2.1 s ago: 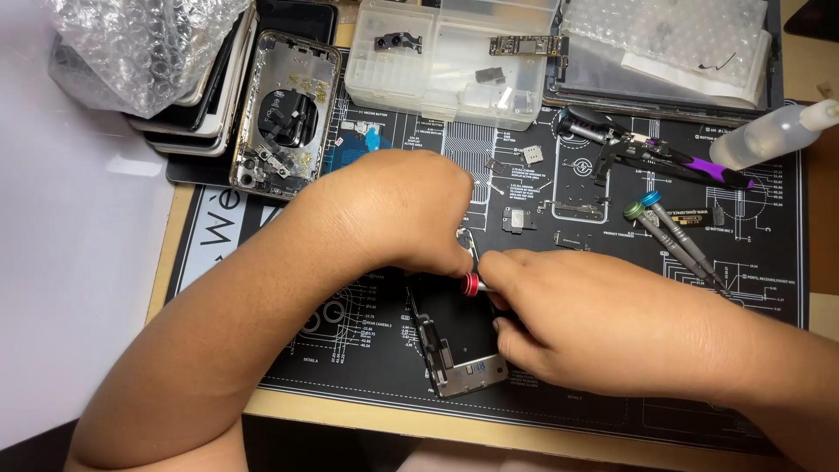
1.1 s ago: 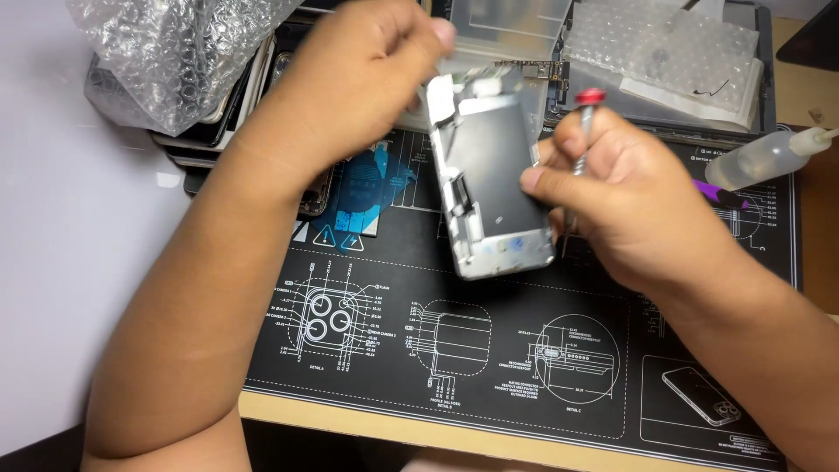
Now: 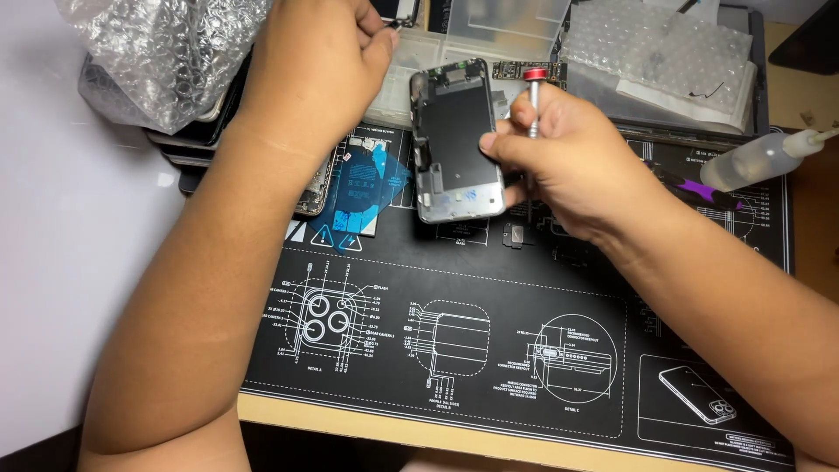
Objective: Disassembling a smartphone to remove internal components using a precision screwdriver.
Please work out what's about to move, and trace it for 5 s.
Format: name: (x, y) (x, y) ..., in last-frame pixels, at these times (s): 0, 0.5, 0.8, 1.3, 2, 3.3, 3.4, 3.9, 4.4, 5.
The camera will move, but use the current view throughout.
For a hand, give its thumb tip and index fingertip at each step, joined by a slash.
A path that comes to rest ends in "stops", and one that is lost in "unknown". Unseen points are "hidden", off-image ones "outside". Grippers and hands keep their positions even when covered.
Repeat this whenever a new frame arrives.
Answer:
red-capped precision screwdriver: (534, 127) (484, 95) (474, 77) (467, 80) (474, 102) (450, 366) (447, 366) (445, 360) stops
phone display assembly: (456, 142) (403, 105) (400, 95) (395, 98) (394, 91) (432, 44) (411, 75) stops
small black camera module: (393, 25) (403, 27) hidden hidden hidden hidden (424, 60) stops
left hand: (387, 35)/(369, 47) (392, 36)/(376, 54) (401, 67)/(391, 68) (405, 69)/(390, 73) (400, 92)/(398, 82) (441, 95)/(389, 44) (424, 83)/(367, 34) (289, 118)/(291, 111) (268, 133)/(280, 117) (264, 134)/(282, 123)
right hand: (486, 139)/(523, 126) (427, 102)/(474, 99) (412, 92)/(465, 83) (412, 107)/(453, 85) (437, 131)/(466, 103) (440, 363)/(478, 347) stops

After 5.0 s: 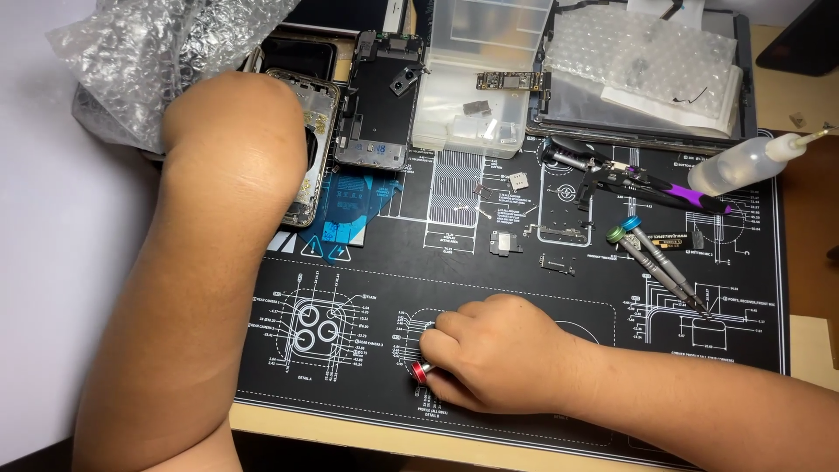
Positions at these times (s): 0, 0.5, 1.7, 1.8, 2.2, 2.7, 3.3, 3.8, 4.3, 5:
red-capped precision screwdriver: (430, 371) (430, 370) (431, 371) (429, 372) (430, 371) (430, 372) (430, 372) (571, 284) (637, 215) (542, 231)
phone rear housing frame: (302, 147) (302, 147) (302, 147) (302, 147) (297, 129) (295, 133) (289, 123) (450, 115) (556, 158) (466, 301)
small black flex connector: hidden (311, 160) (373, 200) (373, 200) (373, 200) (373, 200) (373, 200) (373, 200) (373, 200) hidden
left hand: (250, 155)/(271, 143) (264, 161)/(304, 154) (316, 202)/(311, 205) (310, 195)/(296, 191) (318, 177)/(263, 115) (341, 178)/(242, 106) (348, 158)/(238, 96) (473, 188)/(384, 117) (562, 222)/(492, 161) (445, 220)/(413, 235)
right hand: (425, 372)/(458, 358) (426, 371)/(461, 357) (426, 374)/(460, 357) (424, 373)/(460, 359) (425, 372)/(461, 359) (425, 374)/(460, 360) (425, 374)/(458, 358) (521, 296)/(560, 306) (582, 206)/(623, 223) (494, 252)/(546, 259)

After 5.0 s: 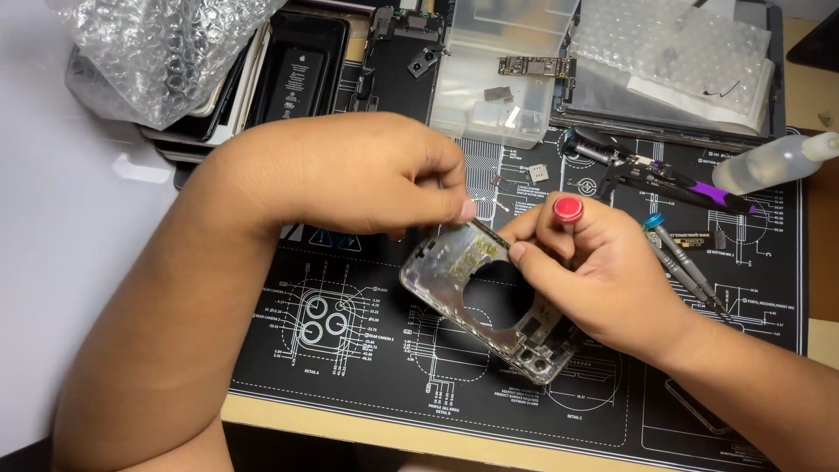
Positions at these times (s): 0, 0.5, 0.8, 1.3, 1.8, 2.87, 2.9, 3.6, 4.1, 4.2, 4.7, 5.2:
red-capped precision screwdriver: (570, 227) (526, 282) (514, 300) (533, 274) (590, 229) (602, 207) (598, 206) (625, 203) (627, 201) (626, 202) (624, 206) (622, 208)
phone rear housing frame: (488, 299) (480, 325) (472, 335) (494, 330) (476, 269) (470, 323) stops
left hand: (470, 212)/(434, 228) (418, 272)/(412, 285) (423, 269)/(416, 278) (456, 248)/(463, 248) (450, 256)/(417, 255) (448, 285)/(454, 280) (449, 286)/(454, 280) (422, 181)/(429, 191) (420, 210)/(448, 209) (418, 209)/(450, 212) (425, 203)/(459, 211) (423, 205)/(452, 210)
right hand: (517, 248)/(574, 257) (495, 292)/(542, 304) (505, 310)/(516, 315) (497, 283)/(545, 300) (540, 240)/(584, 230) (639, 182)/(602, 196) (635, 182)/(599, 197) (662, 190)/(624, 193) (669, 190)/(626, 191) (666, 190)/(623, 191) (665, 193)/(619, 197) (663, 195)/(620, 198)

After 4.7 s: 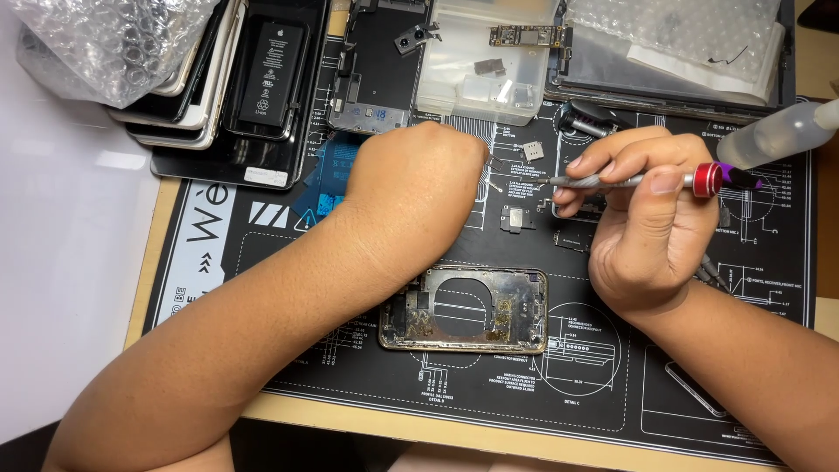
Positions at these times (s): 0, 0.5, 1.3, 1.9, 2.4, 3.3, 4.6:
red-capped precision screwdriver: (623, 181) (621, 183) (621, 222) (617, 222) (637, 218) (658, 227) (653, 231)
tiny metal clip: hidden hidden hidden (544, 189) (561, 185) (585, 185) (553, 206)
left hand: (416, 186)/(452, 193) (414, 188)/(444, 192) (479, 214)/(459, 210) (528, 190)/(527, 217) (556, 182)/(553, 190) (572, 200)/(572, 190) (535, 200)/(535, 209)
right hand: (667, 165)/(618, 172) (666, 167)/(619, 173) (665, 212)/(603, 213) (546, 194)/(558, 178) (574, 185)/(587, 180) (594, 188)/(616, 184) (600, 202)/(610, 194)

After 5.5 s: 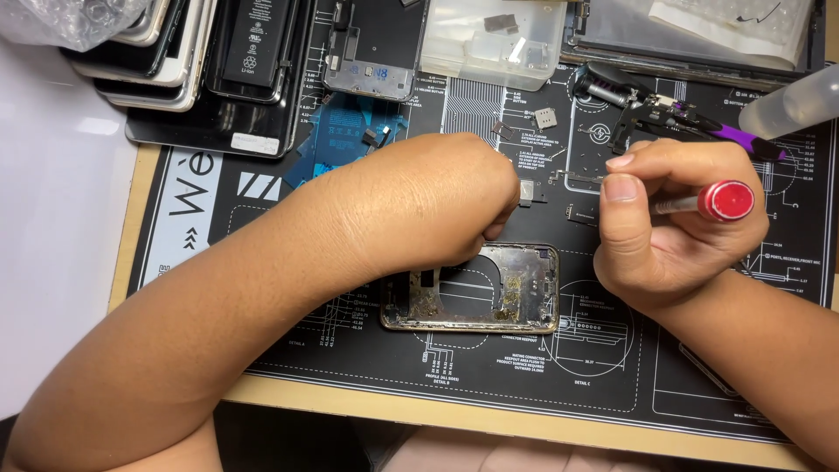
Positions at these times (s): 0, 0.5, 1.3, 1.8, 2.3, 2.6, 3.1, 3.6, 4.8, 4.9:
red-capped precision screwdriver: (682, 205) (667, 210) (660, 209) (620, 208) (557, 240) (557, 237) (547, 248) (545, 246) (537, 246) (537, 246)
left hand: (471, 230)/(476, 247) (475, 223)/(477, 242) (469, 211)/(490, 224) (482, 214)/(497, 224) (500, 211)/(514, 208) (506, 220)/(517, 192) (515, 235)/(524, 198) (510, 232)/(527, 194) (480, 222)/(464, 235) (476, 224)/(462, 238)
right hand: (625, 174)/(628, 167) (609, 177)/(611, 172) (598, 180)/(596, 178) (564, 195)/(560, 217) (543, 255)/(570, 270) (543, 254)/(558, 263) (539, 267)/(538, 259) (535, 268)/(542, 259) (522, 259)/(551, 264) (524, 261)/(548, 262)

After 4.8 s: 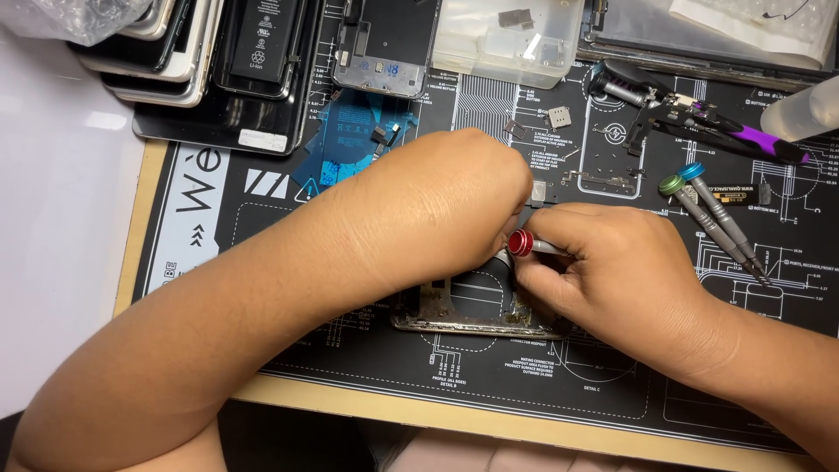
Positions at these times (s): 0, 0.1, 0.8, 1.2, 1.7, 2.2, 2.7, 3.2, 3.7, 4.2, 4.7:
red-capped precision screwdriver: (548, 248) (547, 248) (546, 244) (564, 238) (558, 240) (545, 243) (546, 242) (668, 206) (587, 136) (565, 143) (590, 164)
phone rear housing frame: (477, 292) (478, 292) (479, 295) (479, 295) (481, 296) (478, 294) (478, 293) (454, 304) (431, 308) (466, 311) (470, 311)
left hand: (490, 223)/(474, 236) (486, 225)/(471, 239) (485, 228)/(493, 243) (483, 226)/(493, 247) (477, 239)/(497, 251) (481, 226)/(473, 235) (484, 226)/(485, 239) (435, 235)/(451, 256) (423, 240)/(429, 257) (470, 259)/(460, 255) (461, 257)/(458, 237)
right hand: (532, 261)/(561, 267) (534, 262)/(559, 265) (533, 261)/(555, 265) (546, 257)/(570, 271) (537, 259)/(563, 271) (534, 259)/(566, 267) (532, 258)/(563, 267) (691, 187)/(621, 190) (561, 147)/(564, 125) (544, 151)/(538, 132) (570, 168)/(565, 156)

